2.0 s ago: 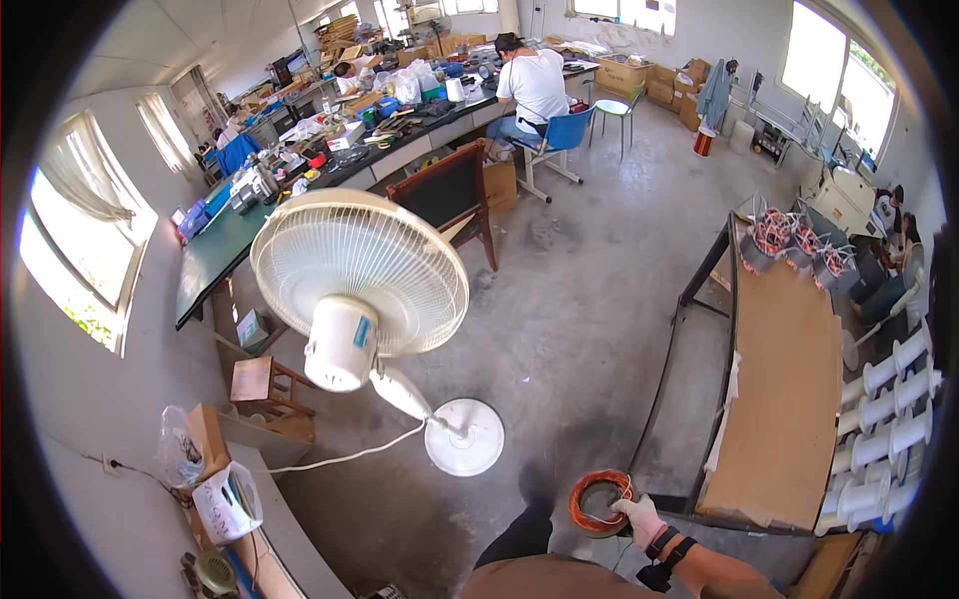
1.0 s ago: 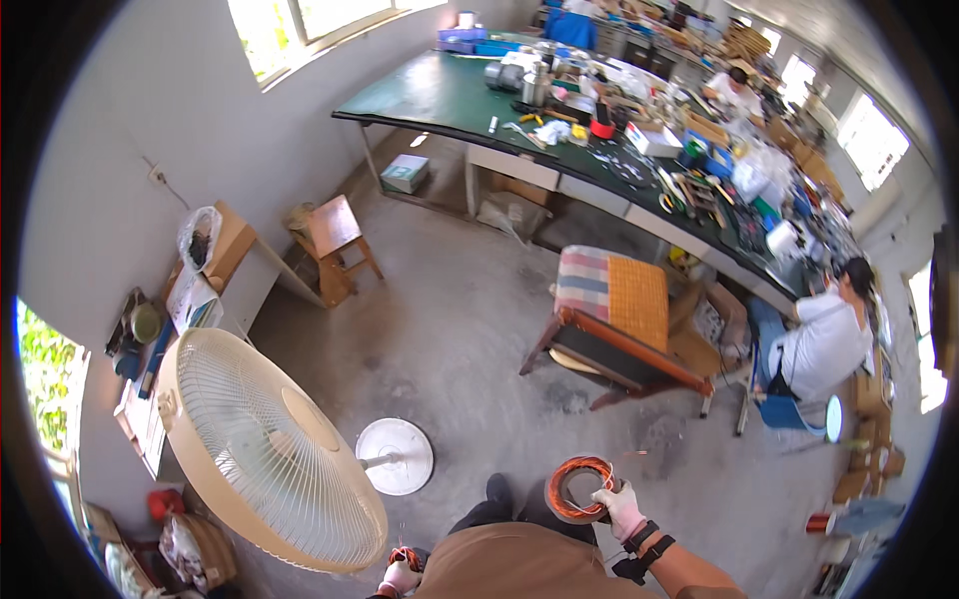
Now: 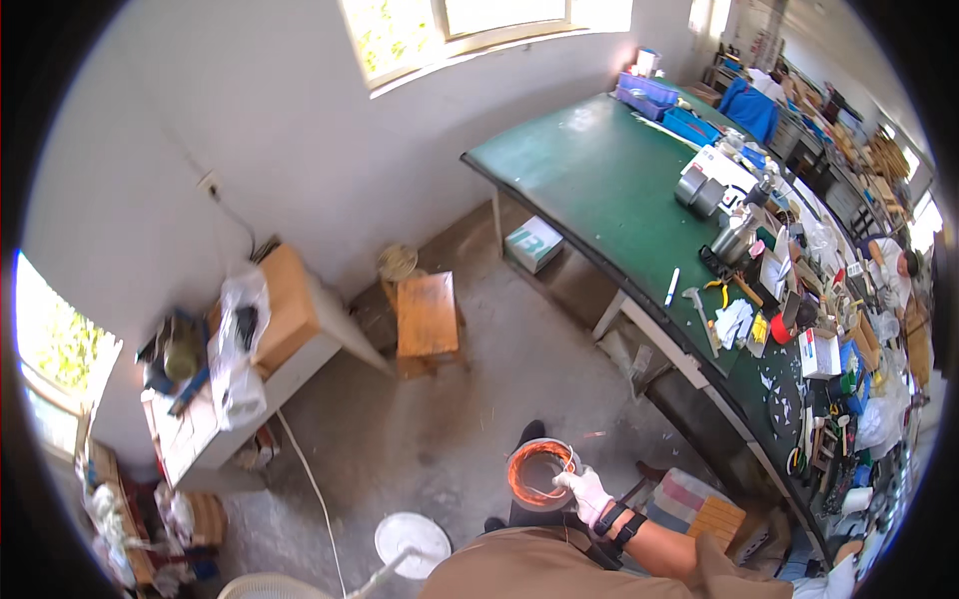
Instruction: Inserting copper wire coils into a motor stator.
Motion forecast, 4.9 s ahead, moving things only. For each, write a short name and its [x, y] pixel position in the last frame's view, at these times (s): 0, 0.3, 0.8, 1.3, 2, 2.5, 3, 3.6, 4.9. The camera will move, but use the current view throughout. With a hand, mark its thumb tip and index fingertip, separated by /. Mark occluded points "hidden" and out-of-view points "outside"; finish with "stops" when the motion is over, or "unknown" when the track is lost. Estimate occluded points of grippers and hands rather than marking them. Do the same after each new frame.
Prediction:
motor stator with copper windings: [542, 473] [584, 365] [633, 253] [616, 211] [569, 143] [556, 131] [555, 135] [546, 126] [547, 134]
motor stator with copper windings: [430, 554] [435, 432] [455, 209] [499, 149] [489, 151] [503, 132] [499, 141] [500, 118] [497, 138]
left hand: [427, 580]/[412, 570] [420, 473]/[405, 461] [468, 227]/[457, 222] [498, 163]/[496, 157] [482, 143]/[479, 141] [510, 131]/[524, 128] [506, 136]/[515, 139] [474, 108]/[477, 105] [498, 139]/[495, 135]
right hand: [554, 480]/[562, 469] [591, 380]/[600, 376] [639, 277]/[642, 274] [624, 237]/[631, 241] [574, 159]/[580, 165] [550, 160]/[553, 173] [566, 141]/[575, 150] [551, 129]/[560, 147] [553, 139]/[562, 150]

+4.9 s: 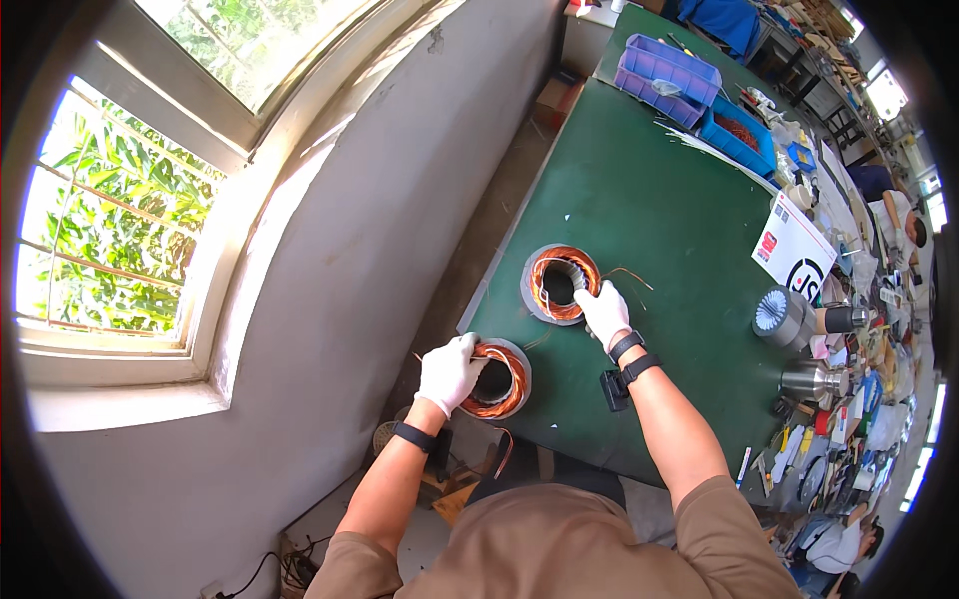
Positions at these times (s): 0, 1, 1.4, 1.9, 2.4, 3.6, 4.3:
left hand: [488, 361]/[475, 343] [422, 338]/[403, 322] [663, 436]/[675, 416] [716, 503]/[723, 494] [751, 510]/[758, 498] [752, 496]/[753, 489] [749, 502]/[748, 498]
right hand: [576, 294]/[591, 300] [619, 408]/[623, 396] [644, 576]/[633, 577] [646, 589]/[639, 589] [728, 563]/[731, 566] outside outside

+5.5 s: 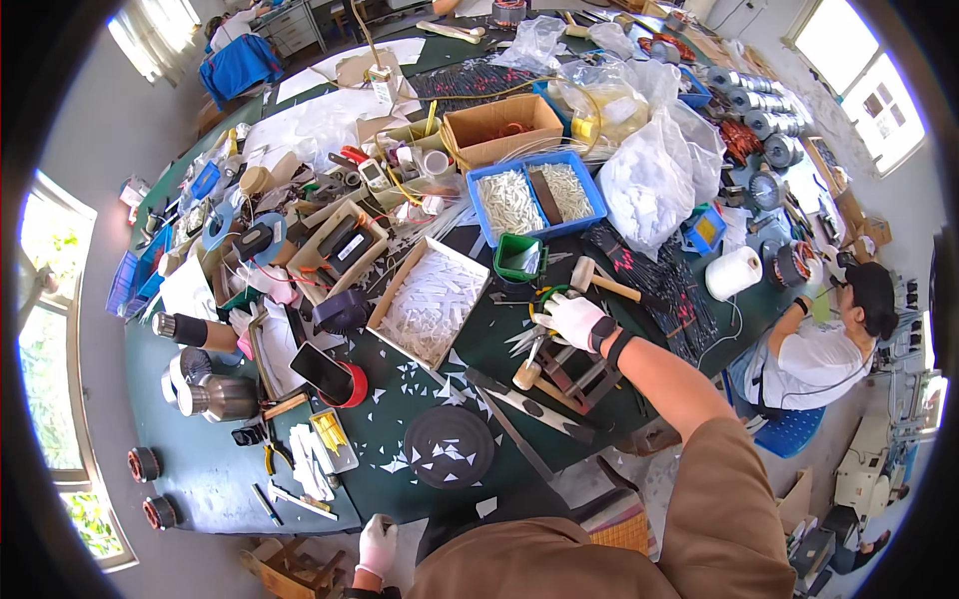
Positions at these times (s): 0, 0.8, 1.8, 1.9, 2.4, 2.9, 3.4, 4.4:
green and yellow scissors: [542, 304] [445, 442] [277, 478] [274, 483] [279, 491] [279, 491] [279, 491] hidden
wooden mallet with long black-tipped flat tool: [536, 398] [536, 398] [536, 398] [536, 398] [546, 403] [534, 414] [369, 465] [275, 480]
left hand: [392, 527]/[389, 524] [419, 490]/[419, 479] [308, 485]/[299, 472] [318, 489]/[309, 476] [378, 487]/[370, 471] [356, 483]/[350, 470] [399, 471]/[407, 454] [325, 492]/[302, 474]
right hand: [557, 334]/[543, 316] [470, 448]/[470, 429] [552, 428]/[559, 410] [547, 432]/[555, 415] [575, 431]/[590, 403] [560, 462]/[578, 442] [438, 508]/[436, 474] [467, 390]/[473, 383]

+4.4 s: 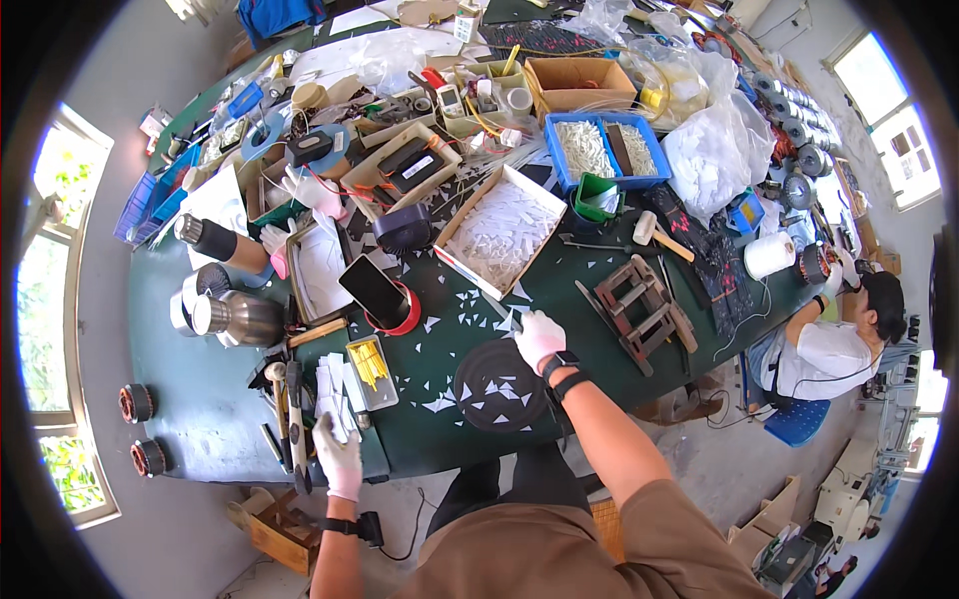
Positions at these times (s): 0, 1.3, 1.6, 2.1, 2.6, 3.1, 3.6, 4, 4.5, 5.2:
round black disc: [501, 385] [479, 376] [428, 378] [302, 281] stops
white paper scraps: [472, 374] [472, 374] [472, 374] [472, 374] [472, 374] [512, 318] [491, 345] [506, 363] stops
left hand: [352, 435]/[326, 414] [472, 404]/[452, 410] [406, 412]/[401, 403] [280, 326]/[275, 315] [465, 326]/[437, 293] [474, 355]/[450, 328] [485, 364]/[461, 335] [491, 345]/[491, 317] [393, 342]/[366, 327] [430, 360]/[418, 337]
right hand: [520, 329]/[526, 323] [536, 408]/[546, 386] [565, 424]/[569, 404] [559, 414]/[563, 398] [569, 364]/[572, 347] [562, 370]/[571, 342] [506, 346]/[510, 316] [509, 358]/[510, 331] [540, 365]/[542, 336] [561, 384]/[571, 356]

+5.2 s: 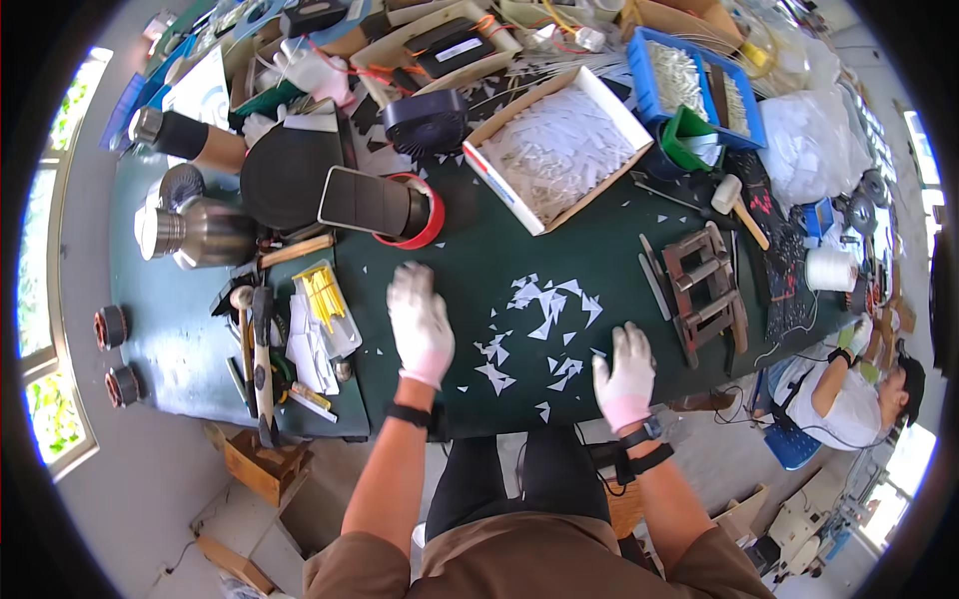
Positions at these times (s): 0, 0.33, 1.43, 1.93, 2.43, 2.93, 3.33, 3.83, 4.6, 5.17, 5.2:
rusty metal roller stand: [703, 292] [703, 292] [703, 292] [703, 292] [695, 282] [650, 307] [553, 306] [555, 313] [555, 313] [554, 308] [546, 309]
white paper scraps: [541, 332] [551, 332] [580, 391] hidden hidden hidden hidden hidden hidden hidden hidden
left hand: [438, 302]/[427, 271] [528, 291]/[531, 253] [562, 395]/[575, 362] [674, 429]/[688, 411] [691, 345]/[696, 294] [666, 378]/[668, 340] [563, 365]/[571, 321] [591, 475]/[599, 449] [585, 255]/[564, 237] [556, 353]/[531, 311] [565, 394]/[546, 356]
right hand: [595, 359]/[614, 329] [621, 370]/[639, 347] [605, 418]/[589, 415] [680, 418]/[660, 401] [691, 435]/[686, 439] [657, 375]/[663, 347] [685, 311]/[695, 280] [569, 523]/[553, 521] [763, 432]/[759, 422] [641, 385]/[635, 360] [617, 378]/[608, 347]

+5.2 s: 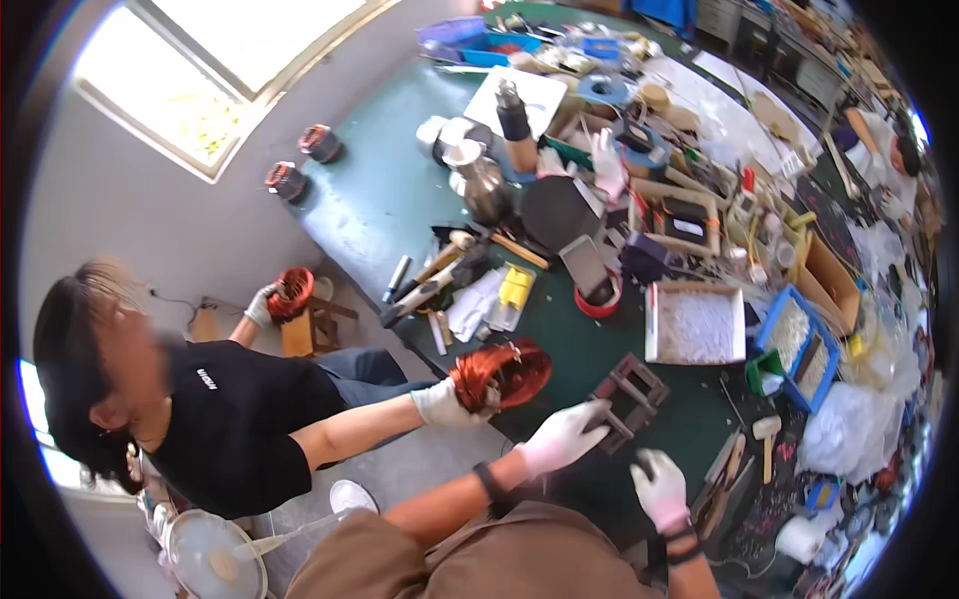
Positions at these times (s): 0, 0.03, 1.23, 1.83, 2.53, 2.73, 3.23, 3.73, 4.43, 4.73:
copper wire coil bundle: [482, 380] [482, 380] [520, 370] [509, 404] [502, 406] [503, 405] [515, 415] [501, 404] [490, 380] [494, 396]
copper wire coil bundle: [521, 370] [521, 370] [555, 379] [542, 427] [547, 436] [547, 433] [546, 440] [595, 467] [669, 490] [672, 467]
left hand: [614, 415]/[618, 387] [597, 443]/[604, 417] [515, 376]/[514, 337] [506, 420]/[506, 384] [514, 428]/[513, 406] [519, 428]/[521, 403] [519, 426]/[523, 405] [496, 402]/[505, 385] [486, 378]/[494, 363] [494, 395]/[501, 380]
right hand: [634, 480]/[642, 464] [624, 466]/[634, 445] [538, 364]/[526, 358] [497, 437]/[503, 420] [508, 445]/[514, 433] [503, 444]/[510, 430] [514, 449]/[519, 436] [593, 487]/[581, 487] [666, 507]/[657, 512] [692, 473]/[682, 473]

